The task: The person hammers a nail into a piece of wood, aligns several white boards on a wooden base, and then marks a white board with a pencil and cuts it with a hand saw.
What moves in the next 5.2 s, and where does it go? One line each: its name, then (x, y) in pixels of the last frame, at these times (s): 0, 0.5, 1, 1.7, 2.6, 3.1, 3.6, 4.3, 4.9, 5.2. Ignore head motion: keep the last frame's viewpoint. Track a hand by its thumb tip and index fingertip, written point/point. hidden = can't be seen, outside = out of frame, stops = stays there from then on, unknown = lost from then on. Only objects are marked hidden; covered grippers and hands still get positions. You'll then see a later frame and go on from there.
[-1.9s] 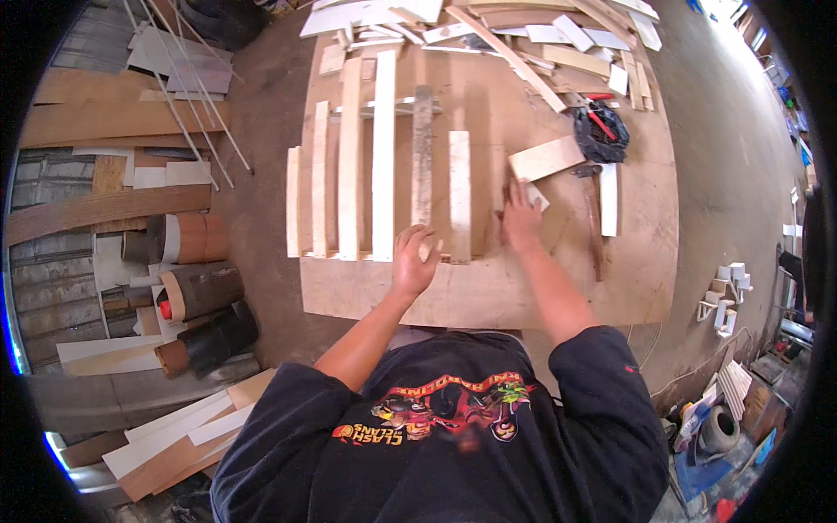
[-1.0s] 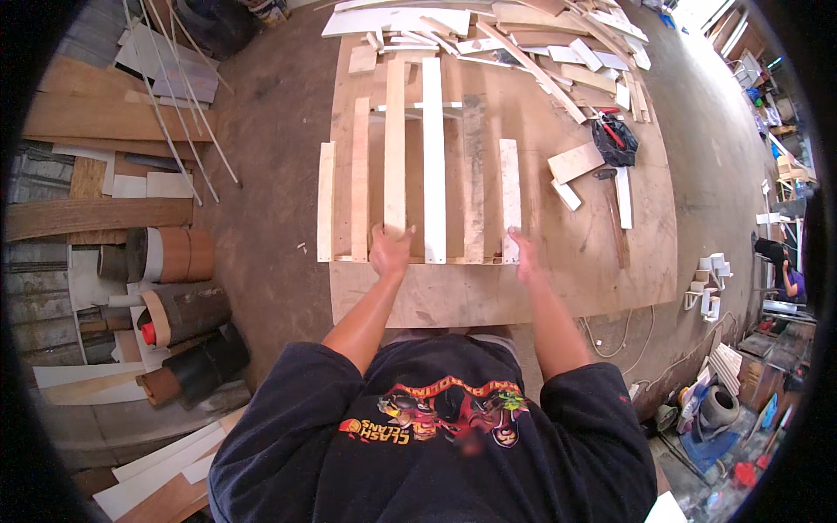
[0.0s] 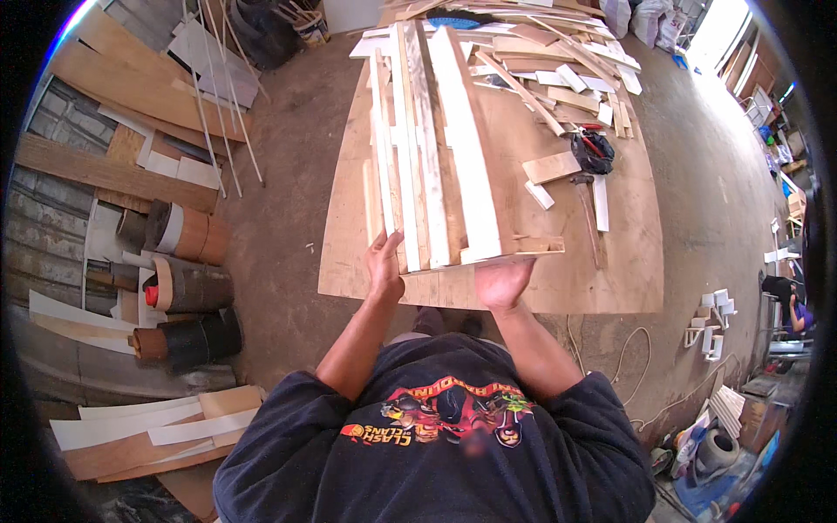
wooden frame with six white slats: (429, 170) (428, 183) (440, 207) (441, 225) (441, 232) (434, 223) (432, 216) (436, 214) (438, 220) (432, 215)
flat white rectangular board: (416, 136) (416, 136) (416, 136) (416, 136) (416, 136) (420, 148) (418, 107) (495, 110) (544, 232) (539, 231)
left hand: (398, 232)/(400, 223) (446, 247)/(463, 248) (458, 256)/(482, 251) (338, 288)/(369, 281) (357, 294)/(366, 291) (370, 308)/(375, 295) (362, 303)/(370, 289) (355, 288)/(359, 283) (343, 272)/(346, 277) (360, 273)/(366, 280)
right hand: (527, 251)/(493, 225) (417, 287)/(423, 266) (397, 286)/(403, 276) (395, 303)/(392, 296) (416, 211)/(421, 190) (422, 150)/(403, 134) (413, 115)/(404, 94) (478, 105)/(489, 79) (530, 244)/(540, 211) (540, 259)/(554, 233)

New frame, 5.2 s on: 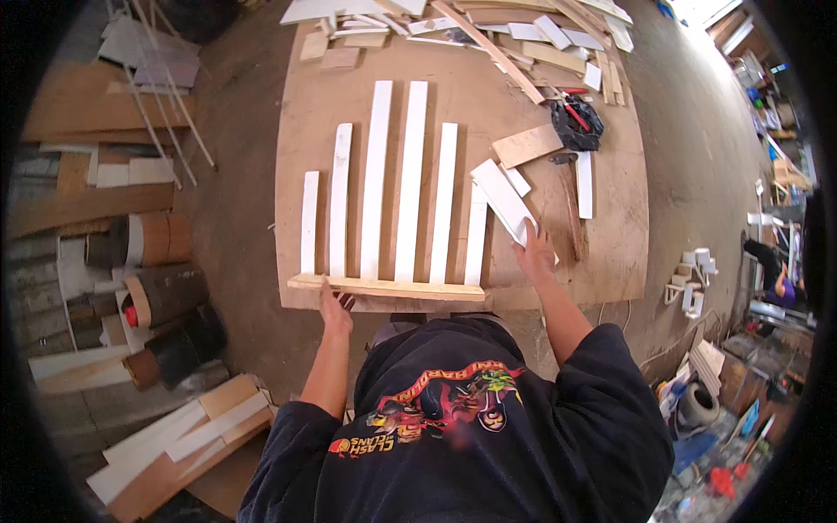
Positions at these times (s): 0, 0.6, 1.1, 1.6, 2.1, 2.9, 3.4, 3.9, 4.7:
flat white rectangular board: (514, 211) (510, 215) (439, 246) (437, 227) (438, 149) (433, 79) (439, 79) (436, 79) (401, 110)
left hand: (322, 277)/(331, 279) (338, 272)/(343, 269) (326, 294)/(334, 294) (327, 242)/(331, 240) (360, 147)/(355, 144) (378, 79)/(380, 85) (385, 81)/(388, 86) (386, 96)/(381, 86) (387, 113)/(403, 115)
right hand: (515, 244)/(530, 216) (527, 241)/(536, 229) (471, 260)/(478, 249) (469, 236)/(474, 225) (465, 161)/(464, 153) (452, 92)/(451, 83) (443, 90)/(445, 84) (447, 90)/(441, 83) (431, 110)/(418, 104)

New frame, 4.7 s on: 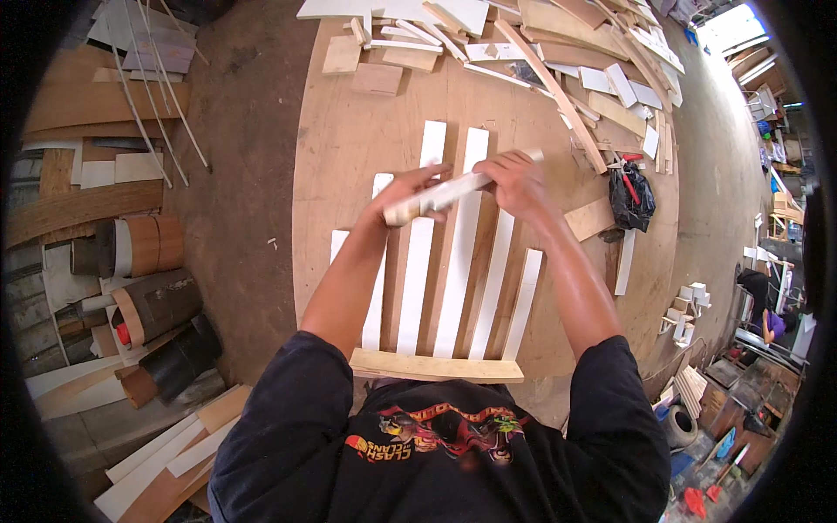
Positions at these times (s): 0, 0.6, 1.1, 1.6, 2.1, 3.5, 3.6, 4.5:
flat white rectangular board: (464, 186) (494, 137) (494, 135) stops
left hand: (438, 175)/(451, 172) (445, 182)/(429, 151) (444, 156)/(410, 126) stops
right hand: (492, 179)/(477, 169) (492, 141)/(485, 122) (494, 137)/(483, 119) (492, 134)/(480, 118) (489, 136)/(479, 119) stops

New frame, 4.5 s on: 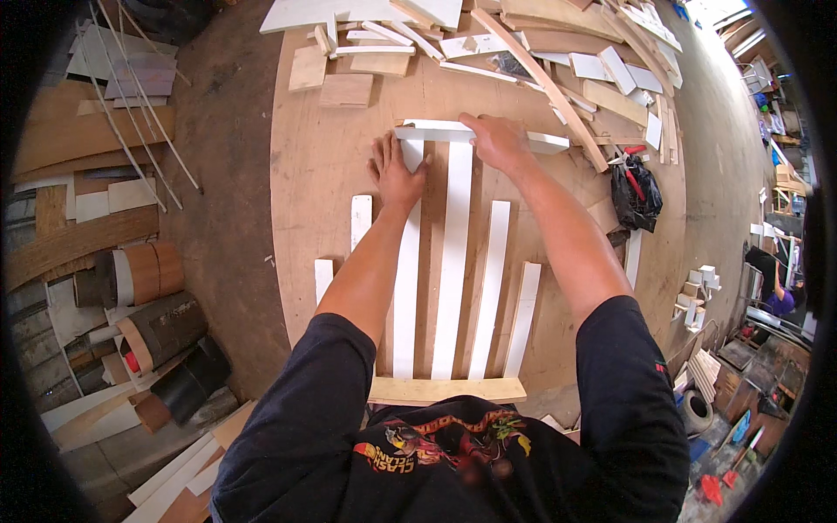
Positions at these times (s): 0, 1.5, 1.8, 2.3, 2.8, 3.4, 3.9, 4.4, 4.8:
flat white rectangular board: (481, 133) (484, 134) (487, 135) (480, 134) (470, 129) (478, 258) (374, 412) (342, 466) (367, 483)
left hand: (428, 162)/(390, 134) (429, 164)/(392, 135) (431, 151)/(388, 114) (455, 141)/(452, 121) (444, 132)/(431, 119) (466, 264)/(421, 252) (384, 433)/(344, 406) (352, 483)/(318, 455) (370, 497)/(345, 472)
right hand: (474, 141)/(465, 123) (478, 140)/(465, 123) (478, 135)/(463, 123) (470, 138)/(469, 118) (561, 204)/(584, 193) (546, 243)/(569, 218) (460, 387)/(475, 375) (373, 470)/(377, 447) (398, 484)/(405, 470)

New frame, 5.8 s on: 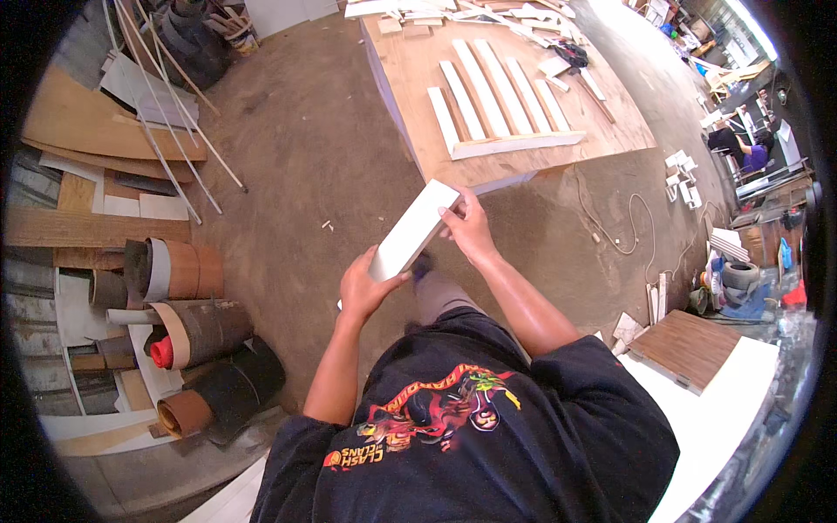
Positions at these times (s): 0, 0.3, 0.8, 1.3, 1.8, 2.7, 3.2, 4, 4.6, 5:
flat white rectangular board: (405, 242) (384, 179) (345, 100) (333, 77) (326, 76) (305, 64) (332, 70) (304, 43) (308, 16) outside
left hand: (406, 279)/(378, 248) (382, 207)/(360, 185) (340, 120)/(324, 111) (325, 91)/(318, 83) (315, 89)/(312, 81) (295, 78)/(292, 70) (320, 88)/(314, 70) (294, 56)/(290, 38) (301, 24)/(299, 10) (316, 2)/outside
right hand: (441, 210)/(449, 189) (421, 149)/(430, 135) (376, 77)/(386, 70) (366, 58)/(380, 54) (358, 58)/(372, 56) (333, 45)/(347, 41) (368, 53)/(379, 48) (342, 27)/(350, 24) (349, 0)/(351, 2) outside

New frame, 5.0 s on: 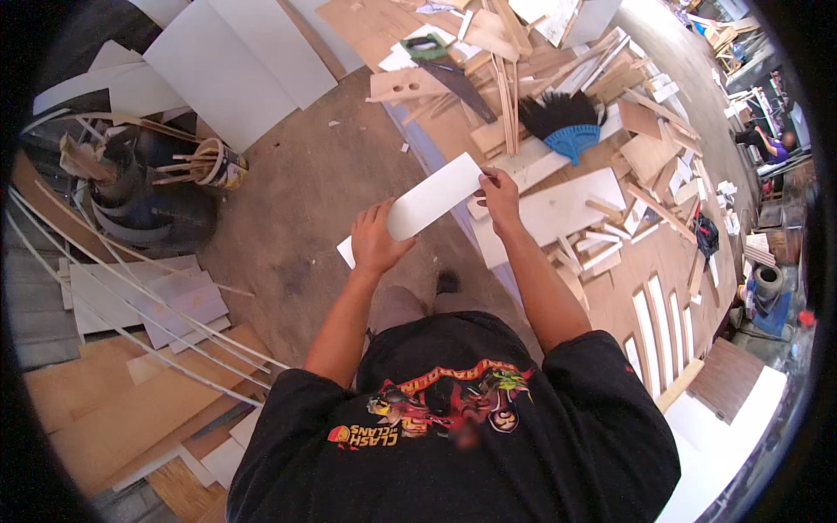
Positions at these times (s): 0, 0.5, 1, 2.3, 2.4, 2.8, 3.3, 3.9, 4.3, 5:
flat white rectangular board: (415, 209) (402, 120) (400, 105) (569, 330) (576, 340) (608, 361) (626, 372) (625, 349) (621, 342) (606, 354)
hand saw with green handle: (451, 76) (451, 76) (447, 83) (577, 359) (582, 367) (612, 387) (635, 391) (642, 361) (644, 345) (621, 351)
left hand: (411, 238)/(391, 200) (394, 141)/(379, 109) (386, 123)/(378, 97) (539, 332)/(568, 301) (548, 340)/(576, 311) (588, 364)/(611, 339) (607, 387)/(620, 359) (613, 368)/(615, 344) (612, 362)/(610, 340) (606, 372)/(594, 363)
right hand: (481, 176)/(478, 172) (462, 94)/(471, 98) (463, 86)/(473, 98) (586, 374)/(574, 377) (590, 380)/(578, 383) (616, 400)/(603, 403) (640, 399)/(629, 403) (650, 366)/(643, 371) (655, 343)/(650, 347) (633, 341)/(627, 347)

